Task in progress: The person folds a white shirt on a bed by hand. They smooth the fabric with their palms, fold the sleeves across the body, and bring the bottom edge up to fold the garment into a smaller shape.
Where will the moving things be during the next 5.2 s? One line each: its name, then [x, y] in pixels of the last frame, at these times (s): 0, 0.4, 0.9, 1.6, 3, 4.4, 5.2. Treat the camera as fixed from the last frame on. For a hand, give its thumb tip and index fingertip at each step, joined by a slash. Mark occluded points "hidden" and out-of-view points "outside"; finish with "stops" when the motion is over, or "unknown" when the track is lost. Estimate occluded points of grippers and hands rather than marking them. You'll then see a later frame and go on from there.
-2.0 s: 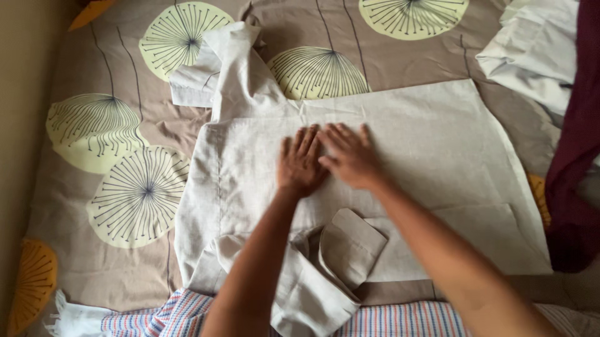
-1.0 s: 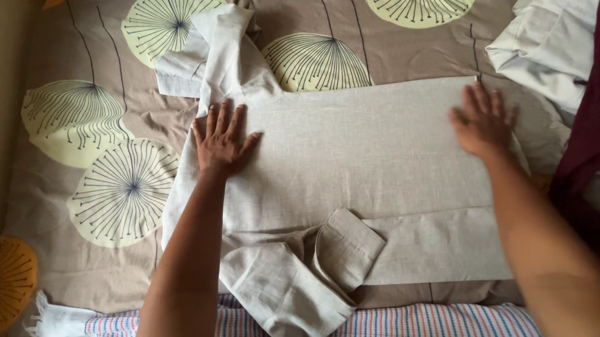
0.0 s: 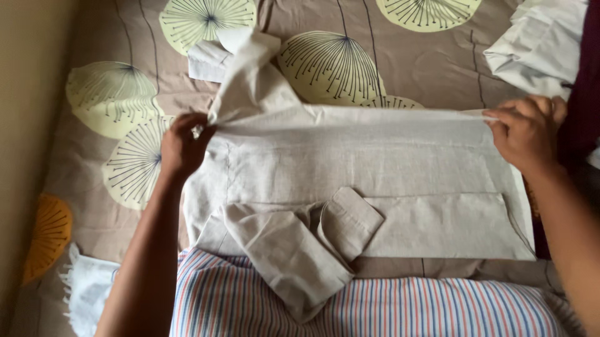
white long-sleeved shirt: [354, 170] [354, 179] [355, 178] [352, 182] [351, 187] [349, 187] [353, 191]
left hand: [212, 129]/[206, 121] [223, 185]/[218, 177] [222, 201]/[218, 189] [217, 204]/[219, 192] [221, 209]/[224, 201] [206, 200]/[222, 157] [214, 200]/[223, 159]
right hand: [492, 123]/[491, 123] [493, 173]/[487, 168] [486, 188]/[477, 184] [517, 194]/[507, 189] [493, 214]/[482, 204] [464, 155]/[480, 131] [464, 158]/[489, 134]

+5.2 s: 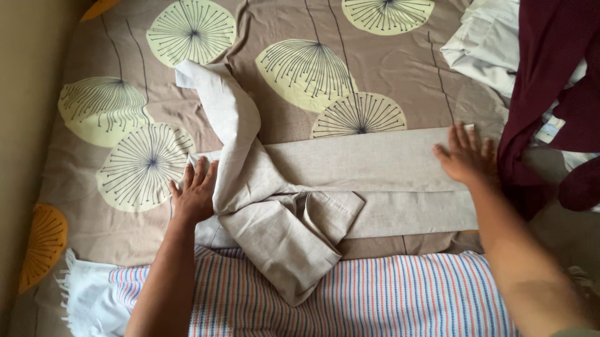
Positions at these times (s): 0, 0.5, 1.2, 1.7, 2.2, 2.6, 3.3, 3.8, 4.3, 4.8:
left hand: [209, 200]/[216, 161] [213, 188]/[220, 168] [231, 97]/[204, 102] [239, 110]/[240, 110] [188, 122]/[173, 118] [198, 109]/[192, 111] [289, 149]/[298, 142] [367, 283]/[384, 272] [276, 179]/[271, 159] [290, 164]/[286, 161]
right hand: [435, 145]/[454, 123] [394, 159]/[405, 132] [408, 156]/[425, 132] [410, 150]/[427, 126] [408, 149]/[425, 125] [407, 152]/[424, 128] [390, 170]/[412, 99] [437, 206]/[426, 202] [412, 183]/[426, 169] [386, 212]/[385, 183]

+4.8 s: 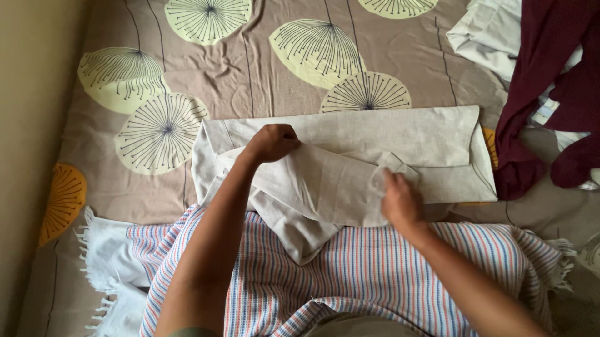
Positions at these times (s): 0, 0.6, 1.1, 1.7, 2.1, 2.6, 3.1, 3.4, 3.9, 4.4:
left hand: [297, 144]/[293, 141] [288, 127]/[281, 115] [315, 182]/[316, 132] [311, 177]/[315, 160] [314, 150]/[310, 145] [358, 172]/[348, 144] [344, 137]/[340, 141] [341, 135]/[340, 138] [338, 133]/[335, 139] [339, 136]/[337, 143]
right hand: [388, 195]/[387, 166] [449, 150]/[454, 147] [468, 115]/[469, 110] [456, 141]/[460, 136] [467, 113]/[480, 103] [403, 140]/[427, 117] [371, 164]/[377, 150] [398, 158]/[394, 157] [372, 158]/[373, 150] [386, 150]/[386, 149]

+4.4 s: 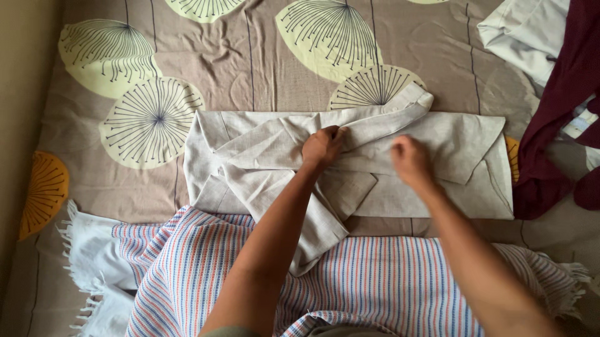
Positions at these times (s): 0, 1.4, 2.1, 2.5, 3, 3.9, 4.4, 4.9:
white long-sleeved shirt: [344, 163] [342, 157] stops
left hand: [344, 127]/[341, 133] [346, 138]/[344, 136] [340, 150]/[345, 137] [347, 158]/[344, 141] [348, 159]/[345, 142] [347, 160]/[352, 147] [342, 169]/[352, 155] [309, 146]/[288, 123]
right hand: [393, 144]/[394, 143] [481, 147]/[486, 143] [453, 127]/[473, 106] [428, 132]/[450, 106] [437, 145]/[449, 119] [394, 126]/[414, 100] [454, 148]/[461, 142] [415, 142]/[427, 120]

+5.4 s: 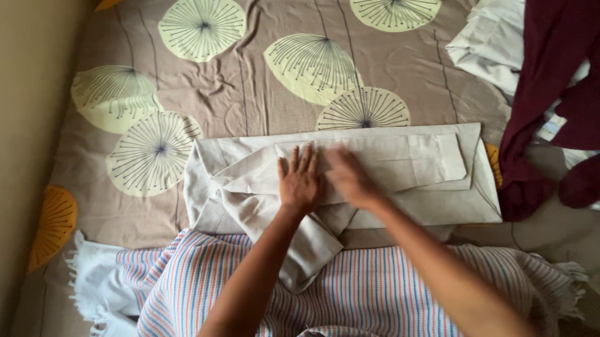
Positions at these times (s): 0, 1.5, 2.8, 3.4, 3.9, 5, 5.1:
white long-sleeved shirt: [338, 177] [338, 177] [346, 191] [342, 183] stops
left hand: [322, 175]/[312, 147] [272, 171]/[255, 148] [276, 259]/[285, 247] [276, 161]/[292, 143] [315, 166]/[311, 146] [283, 153]/[274, 150] [283, 169]/[271, 163]
right hand: [333, 176]/[331, 154] [409, 166]/[424, 146] [348, 291]/[350, 283] [444, 169]/[438, 159] [435, 170]/[429, 165] [438, 162]/[446, 148] [440, 161]/[447, 146]

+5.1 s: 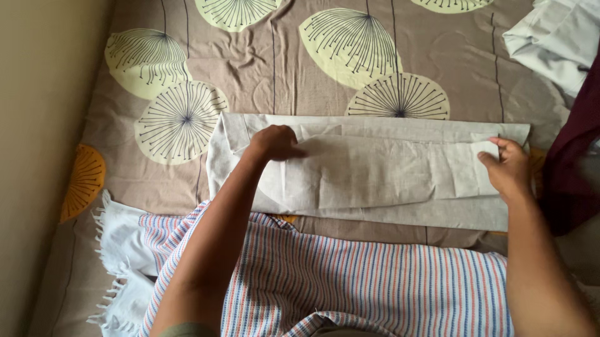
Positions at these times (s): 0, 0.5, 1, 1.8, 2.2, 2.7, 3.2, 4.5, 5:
left hand: [306, 150]/[294, 142] [295, 148]/[289, 142] [296, 135]/[289, 126] [347, 169]/[330, 136] [330, 151]/[308, 125] [305, 197]/[308, 198] [330, 160]/[328, 143] [315, 146]/[299, 120] [319, 143]/[300, 121]
right hand: [480, 155]/[490, 140] [484, 151]/[495, 140] [466, 144]/[481, 130] [353, 173]/[364, 148] [467, 162]/[505, 155] [519, 229]/[516, 210] [418, 163]/[419, 142] [403, 143]/[421, 120] [432, 142]/[454, 121]

